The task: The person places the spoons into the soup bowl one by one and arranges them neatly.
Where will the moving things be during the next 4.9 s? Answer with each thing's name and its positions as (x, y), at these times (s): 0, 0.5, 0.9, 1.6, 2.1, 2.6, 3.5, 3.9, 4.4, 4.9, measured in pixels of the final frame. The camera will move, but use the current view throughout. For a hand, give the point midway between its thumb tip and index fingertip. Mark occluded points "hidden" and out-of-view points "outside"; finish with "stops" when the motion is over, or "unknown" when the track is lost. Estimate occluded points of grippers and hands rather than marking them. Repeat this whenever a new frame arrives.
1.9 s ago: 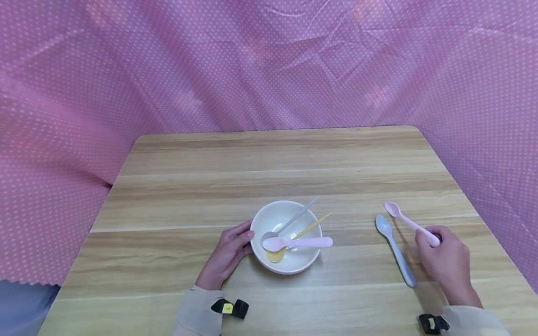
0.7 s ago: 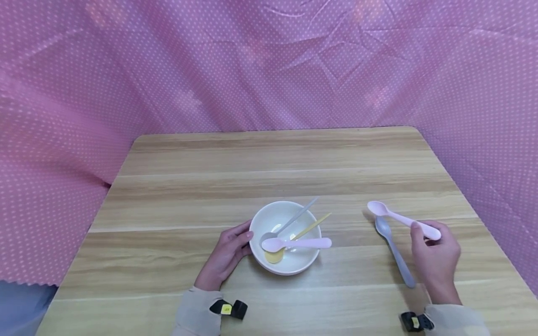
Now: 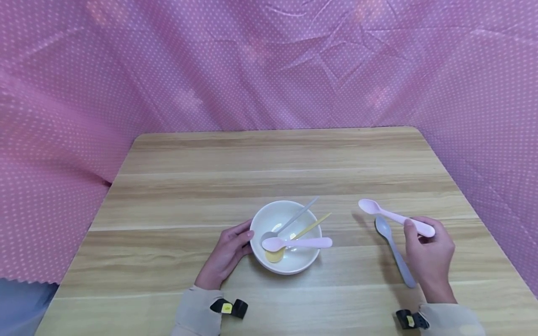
pink plastic spoon: (396, 217) (392, 215) (390, 215) (386, 215) (382, 215) (377, 214) (362, 214) (353, 215) (337, 219) (324, 227)
right hand: (406, 221) (402, 219) (400, 219) (396, 218) (393, 218) (387, 216) (372, 218) (363, 219) (346, 222) (333, 228)

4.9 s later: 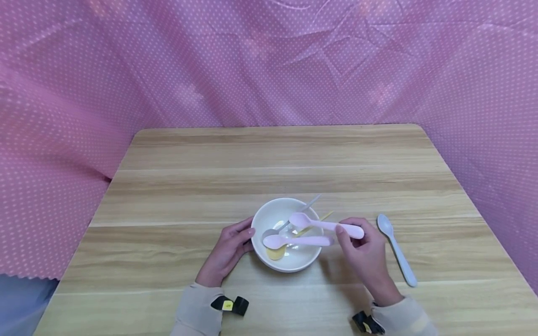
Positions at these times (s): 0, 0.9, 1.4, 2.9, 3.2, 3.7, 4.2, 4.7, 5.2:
pink plastic spoon: (326, 225) (313, 237) (306, 239) (298, 247) stops
right hand: (335, 227) (320, 237) (314, 241) (313, 251) (325, 248) (354, 241) (373, 246) (392, 248) (398, 255)

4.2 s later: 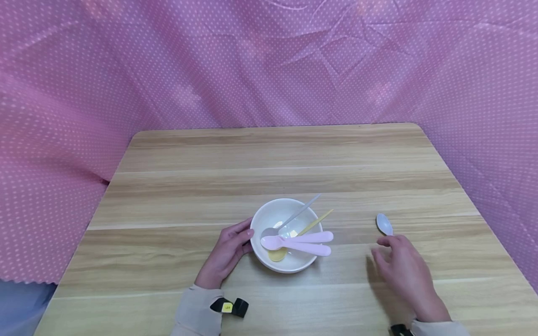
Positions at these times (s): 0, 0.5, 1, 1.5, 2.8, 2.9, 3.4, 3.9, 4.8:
blue plastic spoon: (396, 248) (396, 248) (397, 247) (396, 247) (393, 233) (394, 233) (394, 231) (390, 229) (383, 224)
right hand: (371, 245) (391, 248) (396, 255) (395, 258) (394, 240) (395, 239) (398, 234) (393, 233) (387, 226)

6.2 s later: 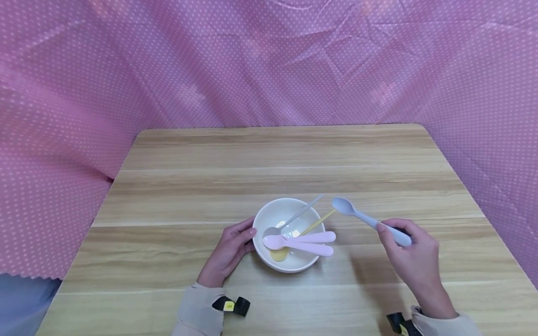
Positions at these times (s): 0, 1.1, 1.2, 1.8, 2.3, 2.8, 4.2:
blue plastic spoon: (372, 221) (367, 217) (365, 217) (344, 223) (326, 229) (317, 234) (289, 248)
right hand: (376, 226) (370, 220) (368, 220) (348, 226) (331, 231) (320, 234) (317, 236)

